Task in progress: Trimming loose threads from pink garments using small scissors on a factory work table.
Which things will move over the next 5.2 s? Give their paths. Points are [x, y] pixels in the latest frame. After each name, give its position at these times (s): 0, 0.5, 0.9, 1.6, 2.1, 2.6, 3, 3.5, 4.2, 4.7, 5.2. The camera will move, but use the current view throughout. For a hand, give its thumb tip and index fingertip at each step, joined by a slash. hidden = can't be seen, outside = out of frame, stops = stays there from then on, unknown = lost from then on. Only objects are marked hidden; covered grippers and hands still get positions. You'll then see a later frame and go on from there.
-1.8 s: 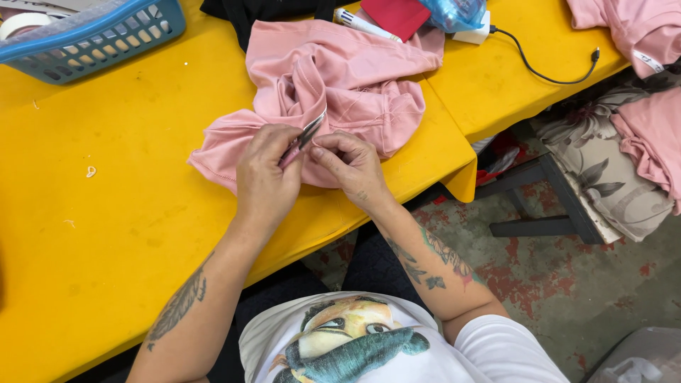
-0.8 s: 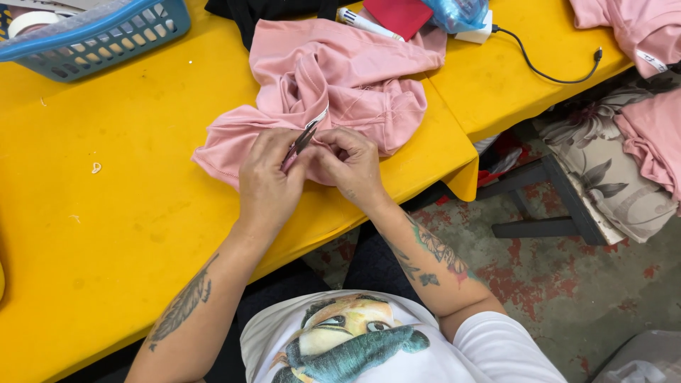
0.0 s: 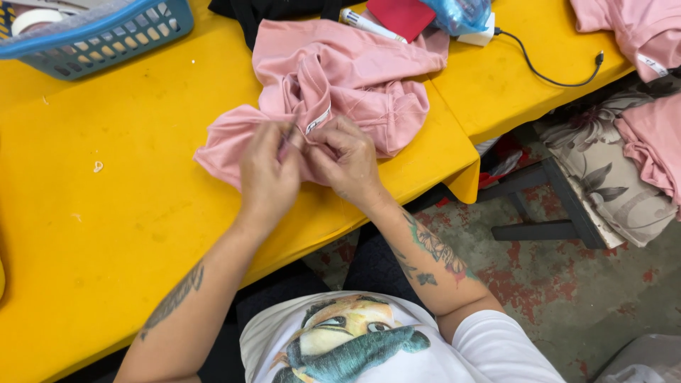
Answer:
small pink-handled thread snips: [286, 140] [309, 172] [241, 104] [321, 156] [321, 152] [322, 151] [323, 149] [312, 143] [326, 147] [343, 174] [291, 125]
left hand: [303, 147]/[304, 142] [325, 169]/[327, 163] [258, 114]/[260, 111] [324, 164]/[322, 139] [323, 160]/[320, 137] [325, 160]/[321, 137] [325, 159]/[324, 135] [315, 145]/[320, 123] [321, 146]/[326, 141] [353, 181]/[351, 178] [299, 131]/[299, 119]
right hand: [310, 146]/[304, 142] [309, 137]/[306, 136] [363, 101]/[350, 111] [328, 141]/[325, 131] [333, 138]/[328, 129] [335, 139]/[329, 133] [333, 142]/[330, 136] [328, 145]/[326, 145] [329, 150]/[329, 144] [326, 149]/[327, 145] [339, 128]/[334, 127]

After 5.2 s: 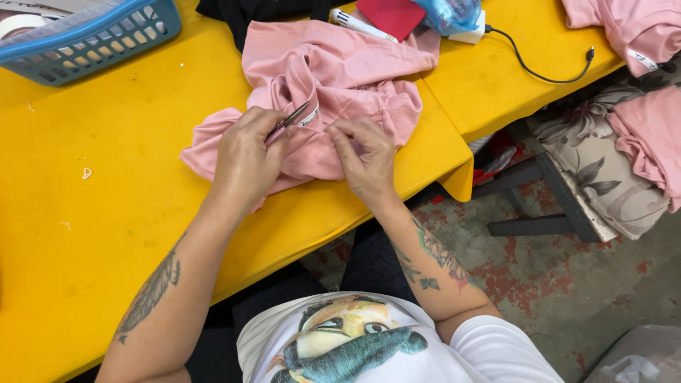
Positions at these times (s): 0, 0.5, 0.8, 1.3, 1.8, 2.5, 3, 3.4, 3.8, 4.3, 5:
small pink-handled thread snips: [284, 124] [266, 123] [270, 112] [317, 154] [318, 152] [314, 150] [315, 148] [319, 152] [319, 150] [316, 145] [315, 142]
left hand: [293, 131]/[293, 118] [280, 116]/[281, 114] [288, 113]/[289, 109] [319, 164]/[317, 136] [323, 161]/[321, 134] [317, 156]/[320, 136] [325, 157]/[320, 132] [324, 161]/[318, 138] [324, 160]/[319, 138] [320, 153]/[322, 135] [320, 151]/[317, 126]
right hand: [333, 127]/[328, 126] [343, 114]/[338, 120] [350, 116]/[355, 91] [323, 144]/[329, 129] [324, 140]/[328, 129] [324, 137]/[326, 131] [326, 138]/[327, 129] [326, 137]/[328, 128] [324, 139]/[326, 131] [327, 136]/[329, 131] [327, 135]/[327, 125]

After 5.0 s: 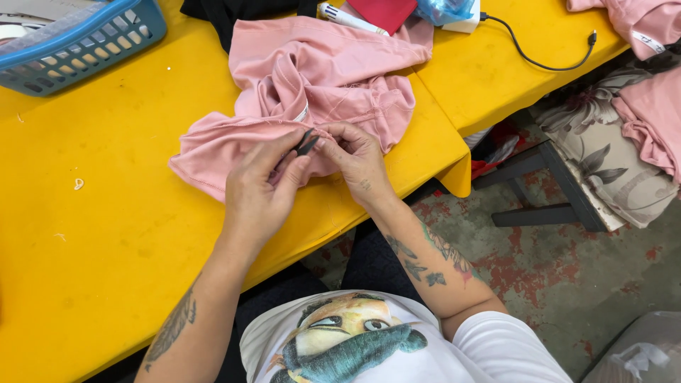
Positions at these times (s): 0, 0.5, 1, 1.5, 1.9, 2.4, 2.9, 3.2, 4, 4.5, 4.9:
left hand: [305, 157]/[301, 132] [308, 145]/[306, 129] [308, 146]/[309, 148] [301, 151]/[294, 127] [304, 162]/[301, 134] [304, 159]/[302, 132] [304, 157]/[304, 132] [302, 162]/[299, 136] [302, 158]/[303, 132] [294, 152]/[302, 133] [288, 144]/[289, 122]

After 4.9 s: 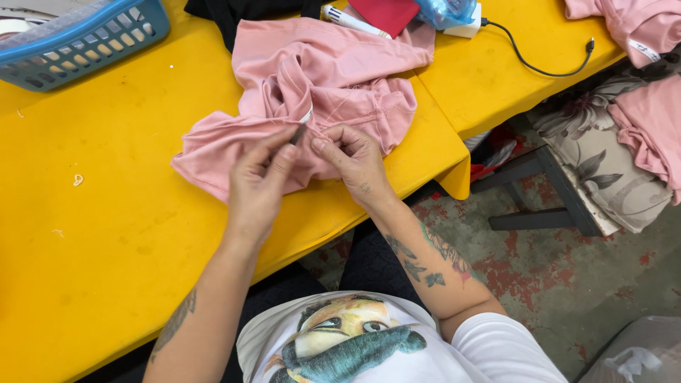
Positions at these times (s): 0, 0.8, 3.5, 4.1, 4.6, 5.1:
pink T-shirt: [308, 104] [309, 106] [328, 153] [309, 143] [284, 141] [302, 142]
small pink-handled thread snips: [294, 140] [300, 143] hidden [244, 151] [162, 79] [254, 175]
left hand: [291, 143]/[293, 122] [294, 141]/[302, 129] [164, 99]/[176, 95] [266, 161]/[257, 136] [181, 104]/[162, 101] [271, 182]/[254, 153]
right hand: [314, 139]/[315, 138] [311, 145]/[310, 135] outside [321, 110]/[310, 103] [351, 81]/[352, 88] [329, 115]/[325, 118]

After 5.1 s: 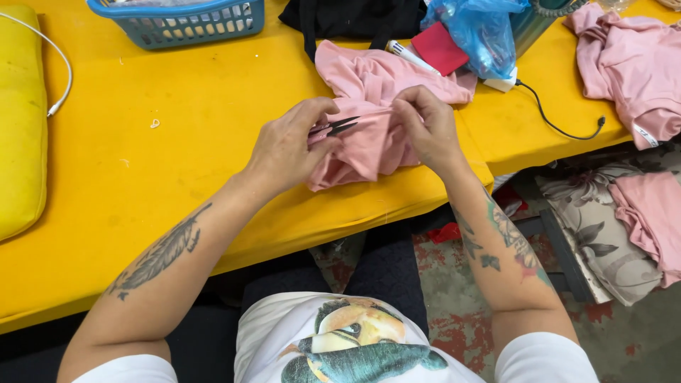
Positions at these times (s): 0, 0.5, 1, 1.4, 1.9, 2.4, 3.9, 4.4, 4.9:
pink T-shirt: [378, 110] [379, 113] [380, 112] [377, 113] [373, 110] [371, 111] [364, 112] stops
small pink-handled thread snips: [329, 130] [345, 212] [315, 170] [307, 138] [280, 103] [280, 91] [337, 159] stops
left hand: [339, 141]/[337, 109] [347, 201]/[347, 192] [311, 161]/[316, 153] [309, 150]/[323, 120] [294, 121]/[299, 109] [287, 107]/[289, 83] [338, 169]/[340, 145] stops
right hand: [397, 101]/[392, 104] [410, 125]/[409, 125] [372, 156]/[377, 153] [357, 147]/[351, 151] [362, 142]/[359, 124] [360, 152]/[349, 141] [348, 152]/[344, 142] [352, 150]/[347, 144] [354, 150]/[347, 144]

